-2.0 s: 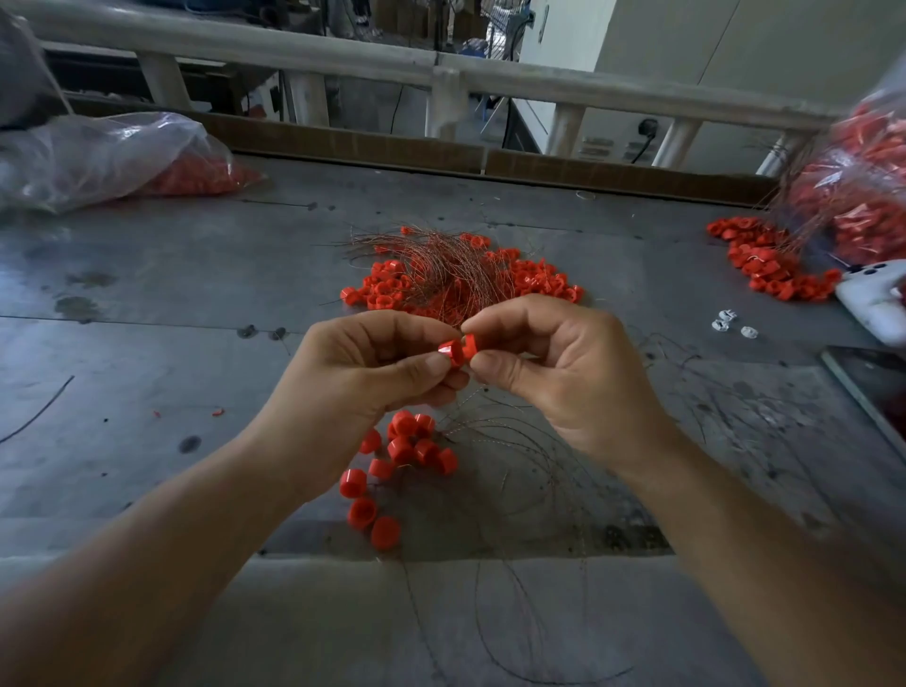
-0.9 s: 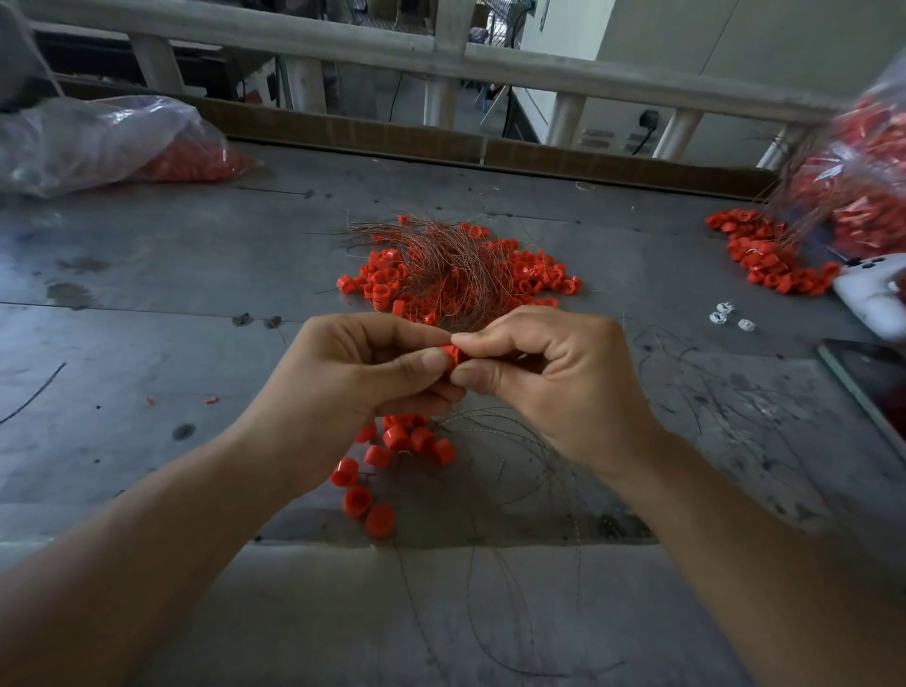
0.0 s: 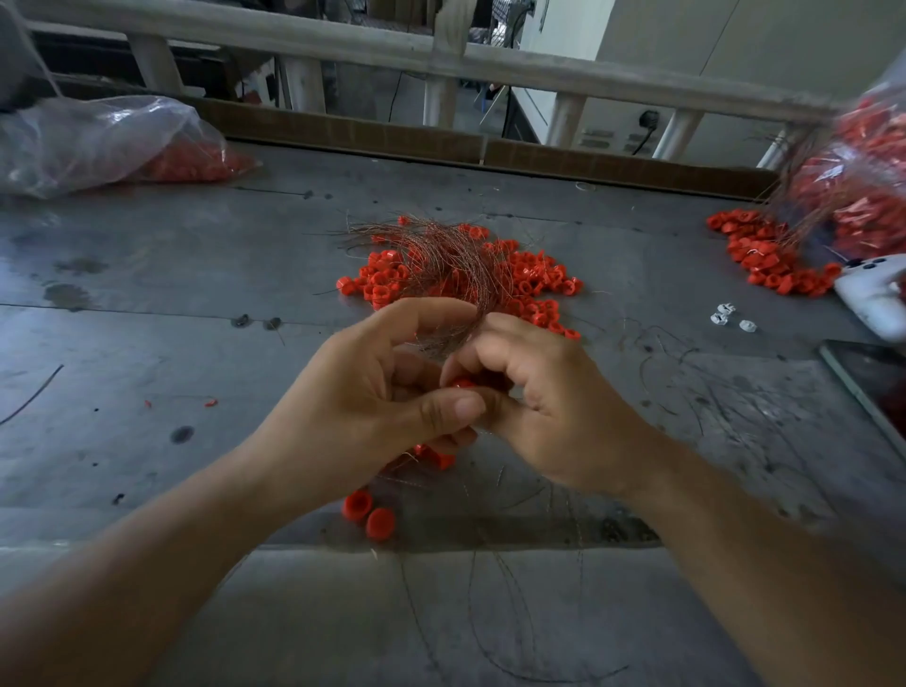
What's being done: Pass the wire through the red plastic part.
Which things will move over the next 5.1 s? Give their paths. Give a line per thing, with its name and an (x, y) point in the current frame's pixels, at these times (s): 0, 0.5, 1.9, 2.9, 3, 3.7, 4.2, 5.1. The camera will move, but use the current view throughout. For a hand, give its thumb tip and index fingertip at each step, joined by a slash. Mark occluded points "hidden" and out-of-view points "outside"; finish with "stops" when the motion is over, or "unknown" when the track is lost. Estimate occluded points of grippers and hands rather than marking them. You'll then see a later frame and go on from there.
red plastic cap: (462, 387) hidden (427, 383) stops
thin twisted wire: hidden hidden (479, 405) (500, 397) stops
left hand: (511, 412)/(486, 316) (478, 375)/(484, 333) (435, 446)/(425, 420) (341, 316)/(342, 245) (359, 308)/(358, 257) (341, 293)/(353, 298) (370, 326)/(358, 251) (330, 306)/(340, 297)
right hand: (441, 399)/(437, 393) (431, 402)/(426, 356) (485, 443)/(493, 438) (502, 346)/(515, 353) (503, 345)/(516, 352) (505, 337)/(518, 346) (500, 340)/(514, 352) (488, 352)/(503, 362)

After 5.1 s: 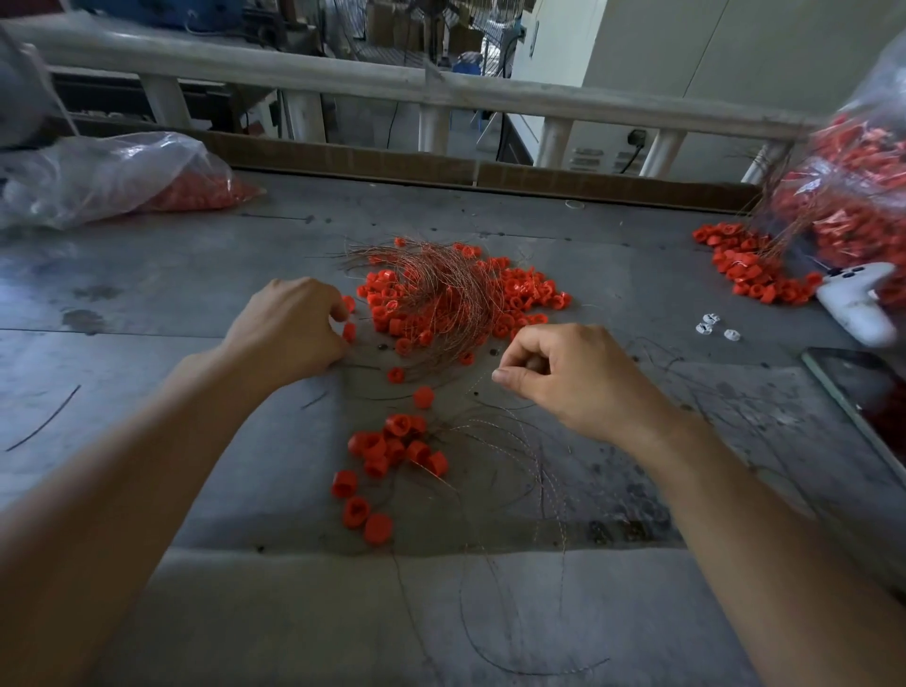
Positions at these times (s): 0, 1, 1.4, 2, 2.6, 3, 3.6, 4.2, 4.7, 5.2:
red plastic cap: (348, 331) (429, 374) (428, 377) (459, 390) (446, 360) (428, 337) (434, 326) (429, 327) (427, 326) (437, 322)
thin twisted wire: hidden hidden (497, 312) (455, 332) (481, 297) (461, 311) (462, 315) (456, 320) (451, 328) (458, 322)
left hand: (336, 329)/(346, 320) (440, 390)/(446, 371) (444, 391)/(447, 373) (468, 411)/(482, 381) (477, 383)/(471, 350) (442, 371)/(448, 328) (425, 355)/(453, 318) (428, 362)/(439, 317) (434, 362)/(445, 322) (429, 353)/(452, 309)
right hand: (486, 371)/(500, 379) (523, 323)/(522, 314) (507, 303)/(504, 301) (450, 315)/(449, 307) (489, 279)/(487, 284) (462, 308)/(456, 300) (459, 311)/(462, 311) (454, 313)/(458, 316) (447, 326)/(451, 333) (455, 321)/(457, 327)

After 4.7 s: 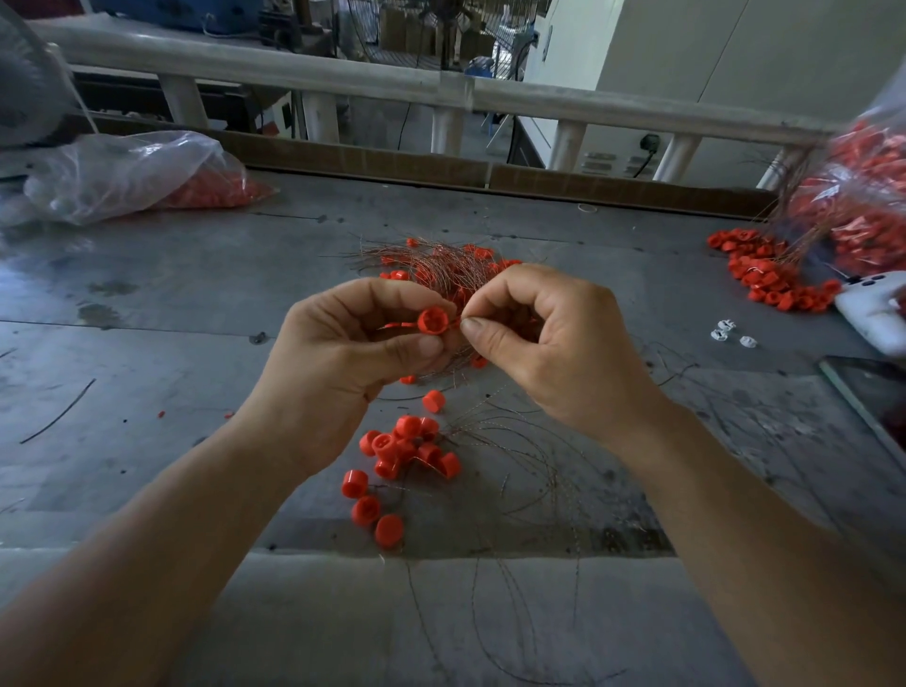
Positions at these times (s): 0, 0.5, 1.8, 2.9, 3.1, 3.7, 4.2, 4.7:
red plastic cap: (433, 320) (443, 316) (447, 324) (446, 333) (443, 332) (440, 343) (443, 345) (448, 351)
thin twisted wire: (457, 323) (464, 317) (485, 306) (480, 375) (481, 379) (482, 398) (487, 405) (492, 413)
red plastic insert: hidden hidden hidden (536, 291) (495, 305) (450, 340) (450, 344) (453, 349)
left hand: (440, 356)/(452, 316) (435, 346)/(458, 303) (435, 352)/(464, 321) (435, 357)/(467, 327) (429, 357)/(462, 324) (436, 364)/(460, 335) (440, 367)/(464, 327) (447, 372)/(470, 343)
right hand: (454, 322)/(457, 329) (462, 316)/(464, 322) (540, 260)/(535, 250) (531, 296)/(526, 272) (501, 321)/(485, 292) (444, 358)/(436, 322) (445, 360)/(434, 311) (446, 356)/(443, 323)

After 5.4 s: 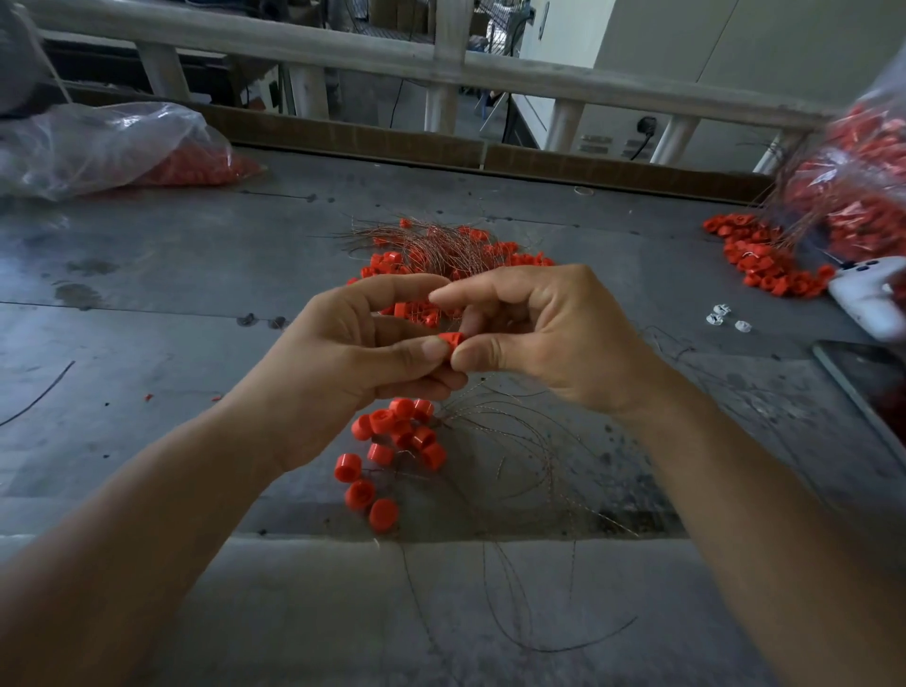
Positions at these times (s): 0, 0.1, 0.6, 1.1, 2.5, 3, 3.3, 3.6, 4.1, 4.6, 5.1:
red plastic cap: (450, 343) (456, 350) (453, 343) (448, 334) hidden (420, 410) stops
thin twisted wire: (498, 398) (500, 401) (494, 410) (497, 409) (478, 406) (504, 416) (504, 416) (504, 416) hidden hidden hidden
red plastic cap: hidden hidden hidden hidden hidden (351, 337) (365, 333) (379, 330) (404, 323) stops
thin twisted wire: hidden hidden hidden hidden hidden hidden hidden hidden hidden (489, 304) (554, 255)
left hand: (445, 362)/(464, 292) (448, 367)/(465, 293) (474, 377)/(468, 268) (461, 355)/(466, 263) (459, 415)/(426, 405) (325, 295)/(338, 291) (359, 330)/(356, 300) (353, 314)/(353, 305) (403, 329)/(410, 317) (406, 335)/(415, 321) (410, 334)/(421, 317)
right hand: (444, 358)/(422, 291) (449, 365)/(416, 291) (437, 352)/(431, 348) (419, 349)/(431, 340) (485, 412)/(486, 400) (503, 332)/(518, 335) (517, 298)/(531, 310) (537, 273)/(551, 288) (498, 316)/(481, 274) (501, 314)/(488, 285) (565, 249)/(566, 244)

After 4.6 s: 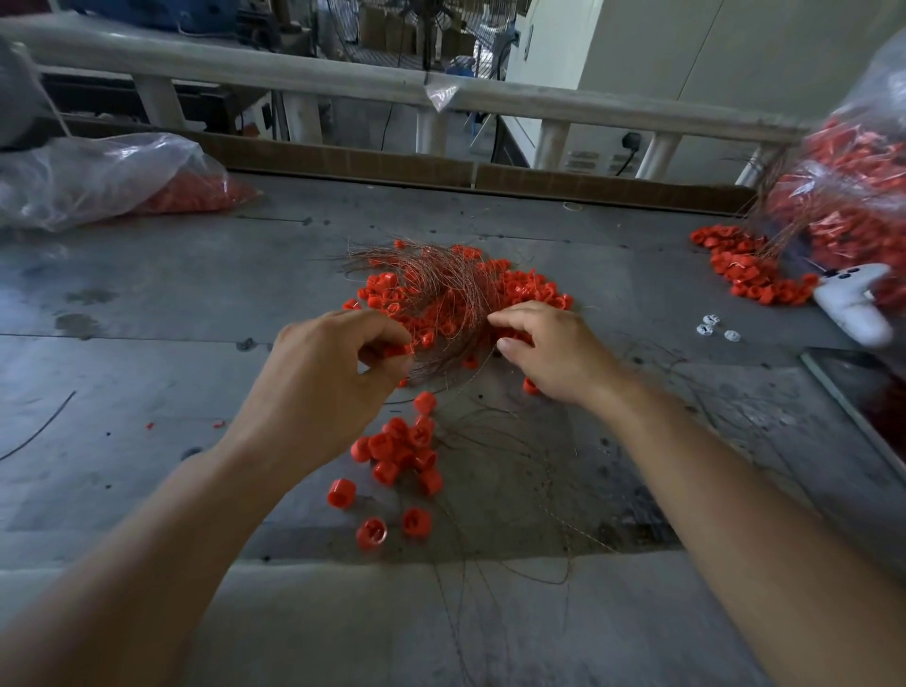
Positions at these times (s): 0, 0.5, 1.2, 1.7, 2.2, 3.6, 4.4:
red plastic cap: (403, 350) (403, 349) (440, 356) (461, 365) (435, 346) (443, 320) (441, 322)
thin twisted wire: (487, 323) (549, 275) (489, 292) (446, 325) (496, 299) (471, 325) (470, 327)
left hand: (406, 358)/(415, 345) (411, 358)/(421, 340) (465, 374)/(477, 343) (471, 389)/(492, 352) (448, 381)/(459, 331) (434, 350)/(457, 295) (428, 353)/(457, 308)
right hand: (498, 333)/(485, 305) (559, 269)/(560, 264) (501, 284)/(504, 287) (446, 325)/(438, 317) (510, 259)/(518, 244) (476, 324)/(474, 331) (471, 325)/(473, 334)

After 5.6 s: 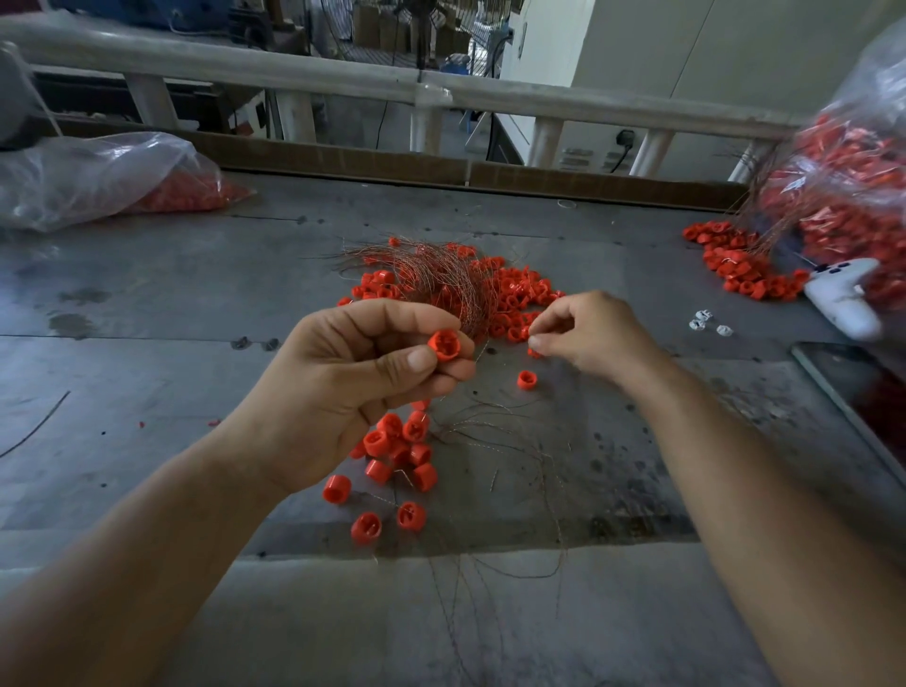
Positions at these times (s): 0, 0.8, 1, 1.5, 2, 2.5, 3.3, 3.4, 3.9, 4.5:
red plastic cap: (444, 344) (440, 348) (435, 343) (432, 355) (436, 360) (431, 361) (437, 368) (440, 382) (441, 370) hidden
thin twisted wire: (481, 354) (471, 387) (469, 388) (469, 403) (473, 407) (470, 414) (482, 414) (486, 423) (489, 431) (496, 430)
red plastic insert: (535, 350) (471, 313) (454, 333) (440, 352) (442, 357) (437, 359) (441, 366) (444, 378) (443, 366) hidden
left hand: (430, 370)/(462, 334) (429, 371)/(458, 342) (427, 365)/(453, 341) (432, 375)/(444, 339) (438, 380)/(450, 341) (428, 382)/(457, 353) (427, 393)/(456, 342) (432, 401)/(468, 351) (458, 402)/(457, 306) (460, 376)/(473, 322)
right hand: (526, 339)/(524, 335) (468, 328)/(457, 299) (445, 351)/(441, 325) (436, 364)/(422, 331) (442, 373)/(433, 339) (433, 373)/(431, 346) (427, 387)/(421, 346) (434, 397)/(406, 334) (427, 378)/(420, 370) (410, 395)/(405, 362)

